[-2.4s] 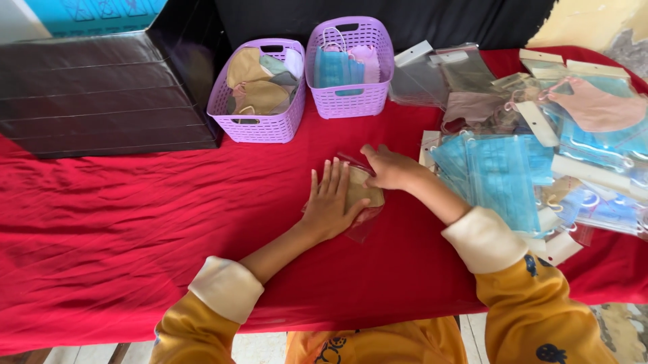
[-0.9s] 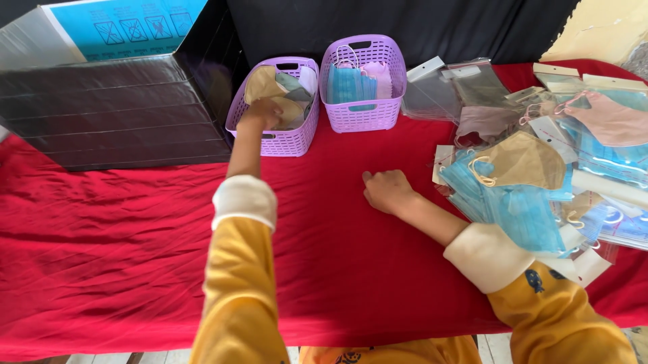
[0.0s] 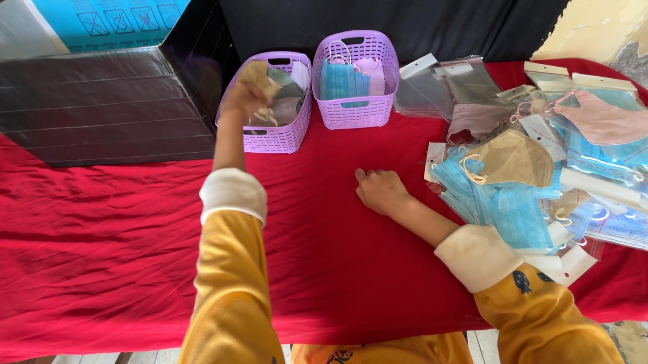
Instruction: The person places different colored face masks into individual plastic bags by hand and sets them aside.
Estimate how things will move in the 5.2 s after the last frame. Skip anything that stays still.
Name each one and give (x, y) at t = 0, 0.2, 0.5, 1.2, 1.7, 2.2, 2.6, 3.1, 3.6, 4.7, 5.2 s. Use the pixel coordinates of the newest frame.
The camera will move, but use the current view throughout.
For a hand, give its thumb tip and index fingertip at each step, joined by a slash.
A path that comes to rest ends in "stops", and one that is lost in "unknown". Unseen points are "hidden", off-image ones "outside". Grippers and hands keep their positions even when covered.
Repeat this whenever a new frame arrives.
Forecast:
tan face mask: (265, 93) (264, 58) (352, 149) (359, 201) (358, 200) (358, 200) (358, 200) (358, 200) (358, 200) (376, 164) (384, 119)
clear plastic bag: (423, 91) (423, 91) (423, 91) (422, 92) (420, 95) (422, 102) (411, 146) (361, 216) (334, 184) (298, 162) (344, 195)
left hand: (267, 102)/(267, 100) (254, 57)/(252, 56) (337, 170)/(342, 164) (369, 245)/(369, 214) (368, 244)/(368, 214) (369, 243)/(369, 213) (355, 215)/(349, 168) (325, 193)/(369, 196) (332, 190)/(335, 186) (297, 161)/(301, 156) (346, 199)/(355, 194)
right hand: (362, 187)/(363, 178) (360, 183)/(367, 181) (393, 138)/(396, 135) (415, 120)/(417, 121) (422, 118)/(419, 117) (421, 115)/(423, 115) (397, 126)/(391, 135) (357, 174)/(360, 185) (360, 134)/(359, 154) (389, 165)/(397, 156) (402, 100)/(412, 100)

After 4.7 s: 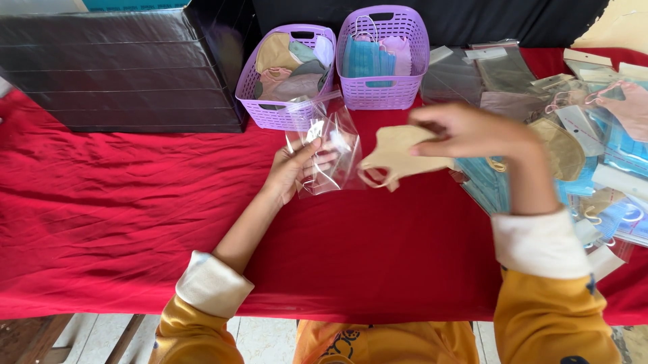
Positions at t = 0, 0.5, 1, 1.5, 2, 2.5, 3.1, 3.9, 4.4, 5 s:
tan face mask: (405, 152) (425, 104) (420, 135) (397, 163) (395, 158) (391, 172) (386, 188) (353, 153) outside (647, 110)
clear plastic bag: (324, 145) (372, 182) (390, 190) (387, 188) (387, 193) (389, 202) (383, 193) (353, 156) outside (646, 112)
left hand: (320, 143)/(323, 139) (369, 186)/(377, 182) (374, 197)/(385, 186) (379, 191)/(384, 185) (376, 190)/(379, 186) (380, 193)/(382, 182) (369, 188)/(372, 178) (332, 150)/(334, 140) (327, 152)/(335, 136) (333, 154)/(344, 144)
right hand: (418, 154)/(426, 145) (444, 84)/(454, 85) (426, 120)/(435, 123) (406, 153)/(404, 142) (403, 131)/(394, 126) (394, 141)/(388, 134) (386, 163)/(388, 161) (370, 163)/(371, 88) (635, 73)/(637, 70) (620, 112)/(640, 106)

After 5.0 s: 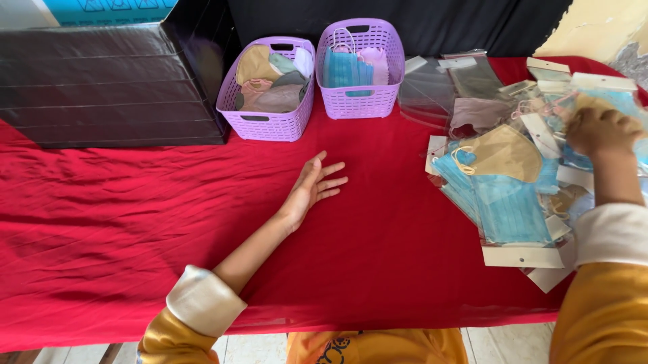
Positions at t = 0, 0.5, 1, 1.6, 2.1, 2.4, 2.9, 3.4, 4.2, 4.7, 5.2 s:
pale pink face mask: (277, 98) (277, 98) (288, 95) (280, 73) (365, 189) (362, 192) (357, 193) (357, 193) (357, 193) (355, 193) (385, 114)
clear plastic bag: (427, 89) (427, 89) (427, 89) (427, 89) (431, 92) (441, 121) (410, 170) (376, 199) (358, 211) (343, 173) (342, 171)
left hand: (315, 161)/(326, 150) (319, 148)/(321, 133) (284, 111)/(277, 91) (269, 77)/(263, 69) (367, 203)/(356, 187) (362, 204)/(352, 186) (335, 162)/(343, 140) (354, 184)/(359, 184) (331, 188)/(364, 189) (331, 169)/(337, 167) (333, 171)/(338, 166)
right hand: (578, 113)/(594, 107) (406, 148)/(401, 142) (375, 168)/(383, 168) (375, 168)/(384, 168) (418, 125)/(421, 116) (427, 113)/(427, 119) (395, 154)/(390, 159) (371, 169)/(367, 164) (369, 180)/(367, 176) (348, 182)/(343, 166) (398, 110)/(399, 105)

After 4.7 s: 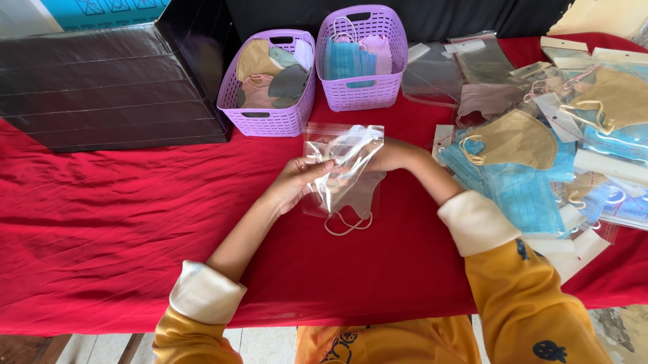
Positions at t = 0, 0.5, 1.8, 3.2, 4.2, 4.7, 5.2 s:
pale pink face mask: (357, 188) (383, 106) (367, 146) (350, 188) (431, 157) (549, 157) (549, 157)
clear plastic bag: (342, 169) (340, 167) (358, 185) (347, 186) (430, 158) (548, 160) (548, 160)
left hand: (330, 165)/(336, 162) (332, 167)/(338, 161) (345, 186)/(357, 179) (338, 159)/(341, 161) (364, 197)/(350, 150) (369, 194)/(356, 152) (283, 81)/(277, 83)
right hand: (349, 177)/(344, 161) (397, 101)/(398, 96) (384, 124)/(379, 119) (361, 153)/(354, 154) (427, 135)/(419, 112) (530, 138)/(530, 89) (361, 187)/(353, 168)

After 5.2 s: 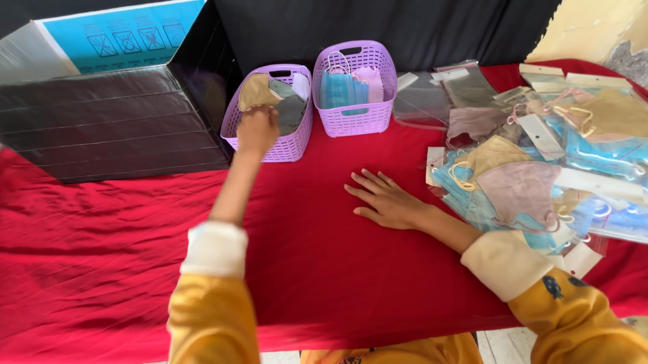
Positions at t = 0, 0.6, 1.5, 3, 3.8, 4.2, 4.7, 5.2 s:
gray face mask: (290, 111) (283, 106) (362, 223) (358, 223) (358, 223) (354, 223) (349, 227) (375, 165)
clear plastic bag: (420, 101) (420, 101) (417, 100) (419, 132) (349, 205) (311, 154) (300, 210) (290, 212)
left hand: (278, 112)/(273, 113) (271, 113)/(259, 107) (367, 222)/(362, 189) (359, 206)/(353, 175) (347, 196)/(355, 197) (308, 159)/(305, 158) (317, 181)/(298, 191) (296, 199)/(292, 195)
right hand: (353, 210)/(346, 192) (349, 210)/(341, 191) (398, 138)/(403, 115) (415, 110)/(408, 111) (353, 142)/(348, 155) (357, 207)/(355, 194) (356, 220)/(354, 206) (380, 151)/(370, 150)

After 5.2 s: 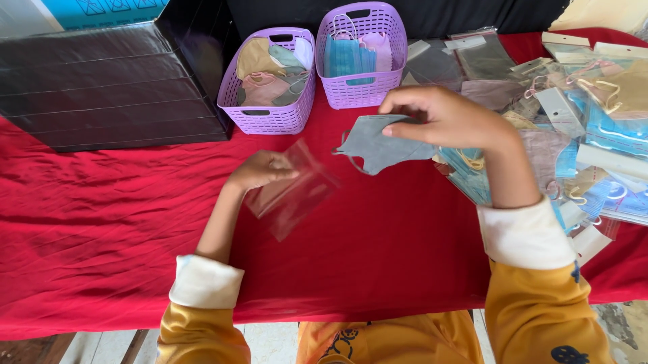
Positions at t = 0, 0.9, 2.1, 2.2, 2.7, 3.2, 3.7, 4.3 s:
gray face mask: (387, 143) (394, 125) (402, 128) (409, 123) (406, 139) (402, 151) (408, 146) (412, 148)
clear plastic bag: (292, 190) (344, 181) (357, 191) (355, 189) (353, 188) (365, 187) (364, 195) (361, 190)
left hand: (299, 176)/(294, 172) (326, 177)/(333, 162) (341, 195)/(338, 182) (340, 194)/(341, 178) (341, 191)/(338, 177) (341, 190)/(337, 172) (348, 191)/(356, 162) (350, 191)/(357, 151)
right hand: (391, 127)/(380, 125) (401, 97)/(403, 92) (404, 102)/(403, 96) (413, 95)/(412, 94) (406, 112)/(403, 110) (403, 125)/(400, 122) (410, 121)/(408, 120) (411, 127)/(405, 121)

